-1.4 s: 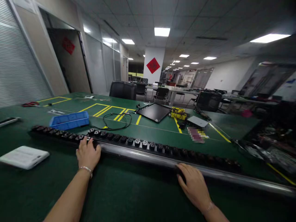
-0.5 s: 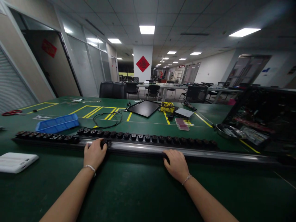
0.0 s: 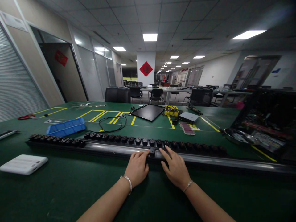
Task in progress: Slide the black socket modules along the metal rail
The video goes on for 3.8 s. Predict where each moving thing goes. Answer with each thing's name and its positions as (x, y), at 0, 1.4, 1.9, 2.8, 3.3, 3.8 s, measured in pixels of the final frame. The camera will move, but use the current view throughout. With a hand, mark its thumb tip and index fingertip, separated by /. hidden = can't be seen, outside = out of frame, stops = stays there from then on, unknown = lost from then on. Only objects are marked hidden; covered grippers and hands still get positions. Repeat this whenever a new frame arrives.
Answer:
black socket module: (82, 143) (82, 143) (82, 143) (83, 145) (102, 144) (128, 148)
left hand: (147, 163)/(150, 152) (144, 159)/(147, 151) (144, 159)/(147, 151) (87, 144)/(79, 141) (105, 145)/(101, 141) (130, 149)/(127, 145)

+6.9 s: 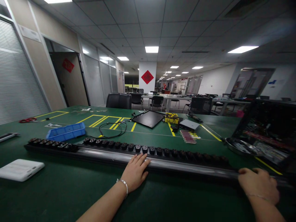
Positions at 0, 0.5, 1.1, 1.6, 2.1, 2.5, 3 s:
left hand: (145, 172)/(151, 160) (145, 172)/(151, 160) (149, 173)/(151, 160) (149, 173)/(151, 160) (121, 150)/(122, 144) (82, 150)/(70, 146) (82, 149)/(71, 146)

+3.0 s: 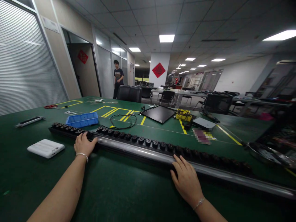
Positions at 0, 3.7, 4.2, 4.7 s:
left hand: (96, 137)/(87, 133) (161, 168)/(163, 155) (161, 168)/(162, 155) (122, 138)/(121, 131)

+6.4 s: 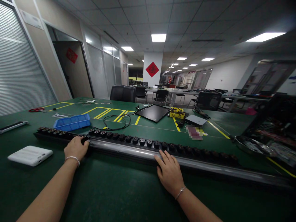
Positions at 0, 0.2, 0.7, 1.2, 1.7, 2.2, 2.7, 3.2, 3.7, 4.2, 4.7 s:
black socket module: (85, 140) (90, 141) (104, 142) (123, 146) (134, 150) (143, 152) (150, 153) (157, 153) (163, 153) (172, 154) (182, 156)
left hand: (87, 140)/(83, 138) (90, 141)/(89, 140) (105, 144)/(102, 139) (125, 149)/(122, 144) (135, 152)/(133, 146) (139, 157)/(142, 149) (142, 163)/(147, 152) (147, 168)/(152, 155) stops
right hand: (160, 165)/(155, 156) (160, 165)/(155, 156) (160, 165)/(155, 157) (160, 165)/(155, 156) (160, 165)/(155, 156) (160, 165)/(155, 156) (161, 166)/(154, 154) (161, 167)/(153, 155) (162, 166)/(159, 158) (171, 157)/(169, 154) (180, 158)/(177, 157)

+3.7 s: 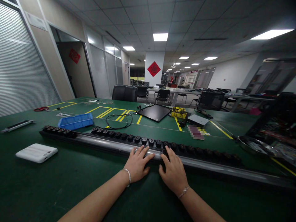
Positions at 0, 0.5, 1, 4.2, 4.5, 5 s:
black socket module: (165, 152) (174, 153) (183, 155) hidden hidden hidden
left hand: (149, 168)/(155, 155) (150, 167)/(154, 155) (149, 167)/(154, 155) (150, 166)/(153, 154) (120, 140)/(121, 135) (83, 134)/(68, 131)
right hand: (163, 164)/(161, 157) (173, 156)/(171, 153) (182, 158)/(179, 156) unknown

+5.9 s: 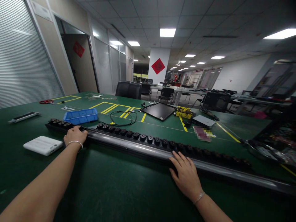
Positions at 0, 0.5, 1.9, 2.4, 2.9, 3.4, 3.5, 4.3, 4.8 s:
black socket module: (83, 129) (92, 133) (142, 147) (156, 151) (164, 153) (167, 154) (167, 153) (173, 154) (181, 155)
left hand: (86, 129)/(79, 128) (93, 133)/(89, 131) (141, 149)/(138, 143) (152, 156)/(153, 148) (157, 163)/(161, 155) (157, 167)/(163, 159) (157, 169)/(163, 160) (153, 160)/(154, 154) (151, 159)/(152, 156)
right hand: (173, 168)/(169, 159) (173, 168)/(169, 159) (173, 168)/(169, 158) (173, 168)/(169, 158) (173, 168)/(169, 154) (172, 167)/(165, 156) (173, 166)/(165, 157) (182, 166)/(168, 154) (186, 170)/(176, 154)

